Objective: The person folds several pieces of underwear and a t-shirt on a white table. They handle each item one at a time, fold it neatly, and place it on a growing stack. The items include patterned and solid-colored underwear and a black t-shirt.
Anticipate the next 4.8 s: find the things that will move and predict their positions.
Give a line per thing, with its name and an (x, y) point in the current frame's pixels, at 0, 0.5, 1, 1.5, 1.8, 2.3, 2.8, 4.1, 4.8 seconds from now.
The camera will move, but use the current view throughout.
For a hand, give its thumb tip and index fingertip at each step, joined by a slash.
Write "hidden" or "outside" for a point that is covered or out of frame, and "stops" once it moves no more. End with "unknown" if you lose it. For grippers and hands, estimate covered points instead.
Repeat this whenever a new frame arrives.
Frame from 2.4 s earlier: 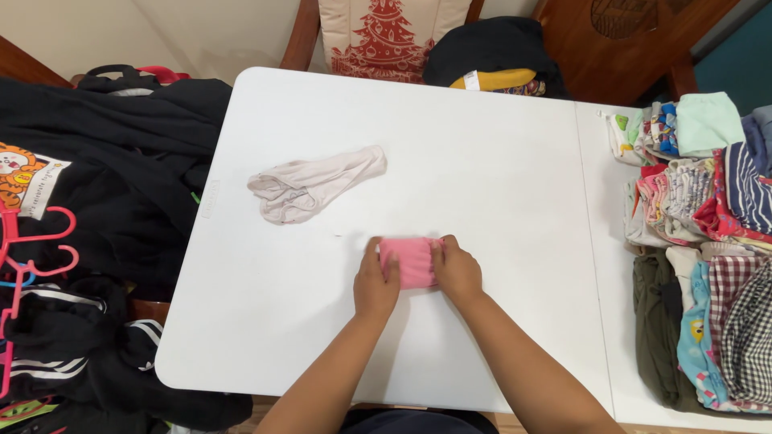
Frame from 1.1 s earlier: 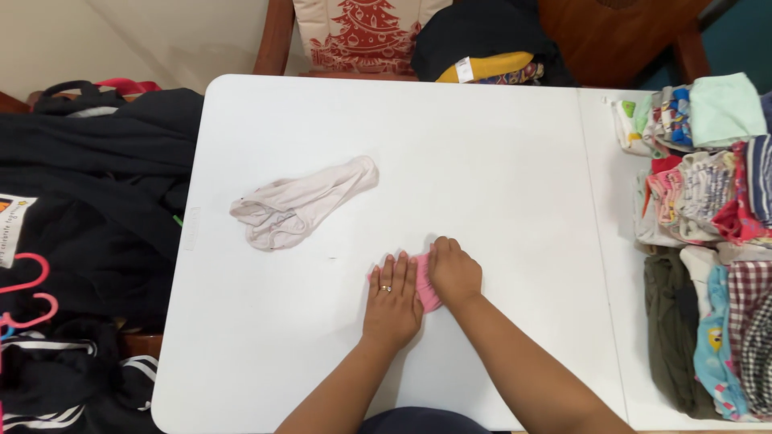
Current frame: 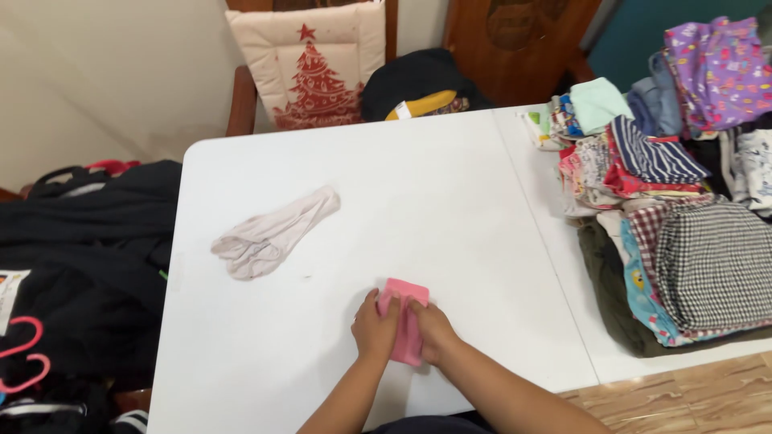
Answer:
pink underwear: (405, 318) (446, 284) (586, 169) (604, 88) (569, 110) (571, 115) (596, 100) hidden (587, 109)
white printed underwear: (273, 234) (273, 234) (273, 234) (273, 234) (273, 234) (273, 234) (273, 234) (255, 262) (295, 174)
left hand: (397, 298)/(372, 286) (424, 257)/(424, 278) (558, 177)/(563, 159) (579, 111)/(585, 76) (543, 138)/(547, 104) (540, 132)/(530, 122) (424, 261)/(414, 259) (255, 308)/(252, 301) (179, 238)/(169, 198)
right hand: (412, 297)/(404, 300) (457, 255)/(458, 267) (601, 192)/(592, 159) (615, 105)/(609, 75) (587, 122)/(582, 97) (583, 130)/(580, 105) (593, 96)/(604, 64) (262, 292)/(269, 293) (405, 190)/(388, 161)

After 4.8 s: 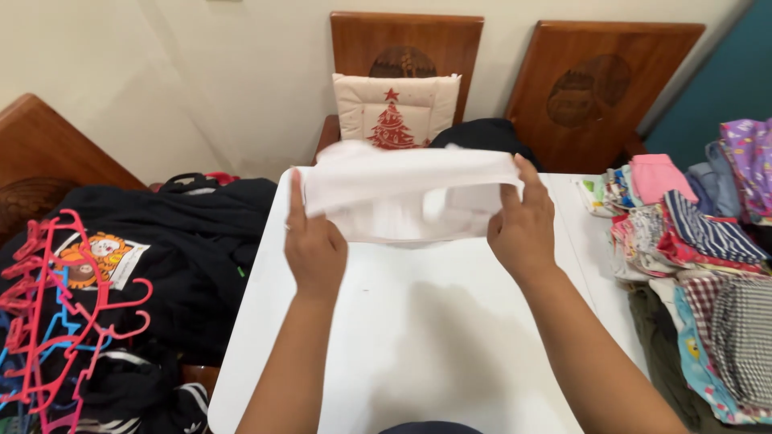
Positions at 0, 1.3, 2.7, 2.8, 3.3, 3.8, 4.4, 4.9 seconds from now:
white printed underwear: (410, 193) (421, 293) (411, 313) (410, 312) (401, 313) (414, 321) (429, 298) (418, 323)
left hand: (322, 226)/(324, 195) (330, 256)/(328, 249) (359, 289)/(354, 284) (388, 310)/(387, 301) (395, 311)/(375, 281) (432, 300)/(422, 292) (414, 334)/(416, 316) (397, 360)/(400, 344)
right hand: (503, 217)/(494, 192) (521, 256)/(517, 246) (462, 273)/(458, 262) (419, 304)/(414, 285) (453, 301)/(460, 284) (449, 324)/(444, 327) (455, 339)/(454, 311) (452, 366)/(443, 345)

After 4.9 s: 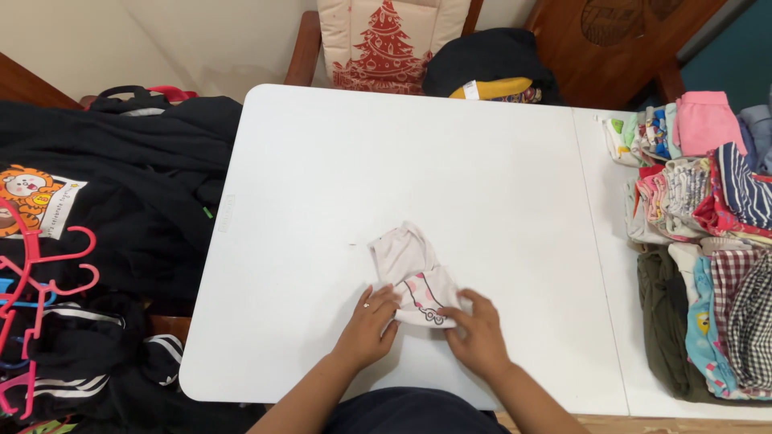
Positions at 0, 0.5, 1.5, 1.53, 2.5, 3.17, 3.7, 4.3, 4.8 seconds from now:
white printed underwear: (415, 277) (398, 268) (392, 255) (393, 255) (461, 266) outside (717, 133) (763, 131) hidden
left hand: (392, 322)/(397, 306) (377, 269)/(364, 257) (397, 286)/(391, 258) (397, 285)/(391, 257) (432, 254)/(413, 240) (729, 192)/(715, 149) (665, 152)/(666, 122) (579, 186)/(553, 168) (369, 386)/(346, 381)
right hand: (450, 329)/(442, 308) (413, 243)/(418, 235) (392, 266)/(392, 240) (393, 265)/(392, 240) (468, 275)/(487, 246) (771, 178)/outside (709, 136)/(704, 118) (624, 172)/(614, 138) (413, 396)/(381, 370)

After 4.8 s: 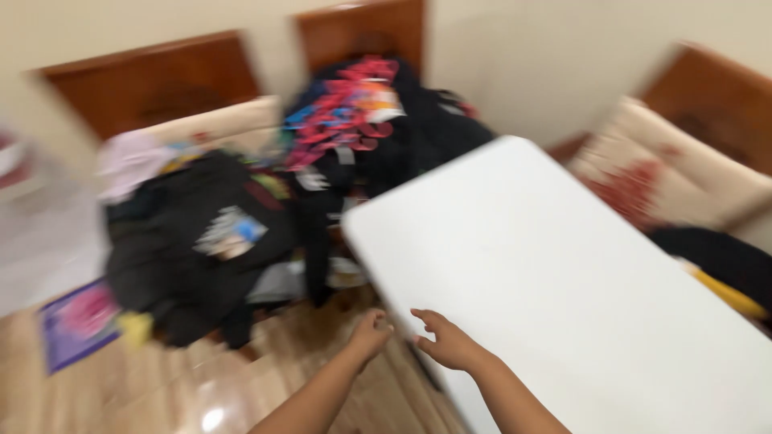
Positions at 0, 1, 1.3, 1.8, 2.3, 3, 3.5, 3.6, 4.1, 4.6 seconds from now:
black graphic t-shirt: (205, 247) (205, 247) (210, 234) (197, 220) (202, 225) (163, 155) (183, 165) (197, 173) (261, 154) (286, 152)
pinkish-red plastic hanger: (263, 194) (263, 194) (272, 183) (272, 197) (255, 187) (207, 83) (220, 117) (236, 127) (292, 113) (319, 116)
left hand: (391, 329)/(382, 315) (283, 251)/(278, 244) (272, 201)/(269, 187) (262, 188)/(261, 181) (243, 210)/(248, 200) (181, 96)/(176, 90) (182, 129)/(182, 132) (194, 135)/(194, 138) (231, 97)/(229, 103) (254, 113)/(250, 114)
right hand: (415, 339)/(414, 310) (297, 249)/(299, 242) (292, 219)/(300, 212) (290, 213)/(297, 211) (273, 211)/(275, 217) (240, 100)/(247, 102) (281, 130)/(287, 132) (295, 142)/(300, 142) (349, 127)/(343, 117) (370, 136)/(362, 126)

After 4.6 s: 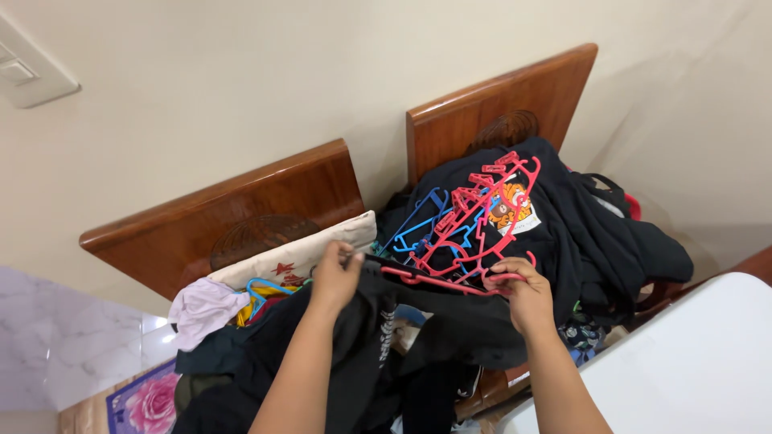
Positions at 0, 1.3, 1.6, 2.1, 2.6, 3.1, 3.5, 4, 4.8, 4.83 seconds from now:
black graphic t-shirt: (404, 335) (411, 341) (426, 341) (413, 341) (411, 347) (406, 348) (370, 364) outside outside outside
pinkish-red plastic hanger: (452, 283) (472, 229) (468, 216) (458, 203) (453, 213) stops
left hand: (353, 252)/(348, 251) (362, 291)/(370, 272) (397, 316)/(401, 306) (401, 344)/(400, 340) (394, 344)/(391, 345) (393, 342)/(389, 341) (353, 304)/(346, 299) (376, 330)/(396, 308) outside outside
right hand: (506, 282)/(498, 271) (527, 261)/(534, 252) (523, 246)/(535, 232) (490, 229)/(497, 214) (486, 229)/(481, 221) (486, 249)/(495, 229) (458, 322)/(457, 310) outside/(654, 416) outside outside

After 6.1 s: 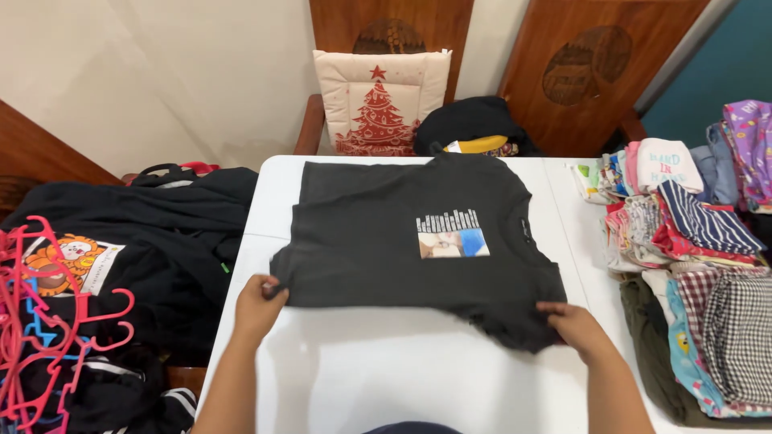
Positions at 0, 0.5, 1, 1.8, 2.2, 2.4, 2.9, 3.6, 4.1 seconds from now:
black graphic t-shirt: (416, 247) (411, 300) (409, 297) (415, 257) (410, 260) (413, 270) (417, 279) (427, 280) (423, 284)
left hand: (285, 292)/(274, 286) (277, 309)/(262, 303) (291, 230)/(281, 231) (307, 171)/(296, 166) (378, 245)/(369, 222) (335, 224)/(318, 206) (333, 311)/(320, 286) (278, 340)/(269, 346) (430, 357)/(424, 351)
right hand: (552, 319)/(541, 302) (546, 309)/(549, 294) (496, 214)/(500, 200) (496, 175)/(505, 169) (436, 242)/(436, 221) (496, 220)/(511, 202) (490, 304)/(501, 276) (501, 367)/(498, 338) (489, 420)/(508, 413)

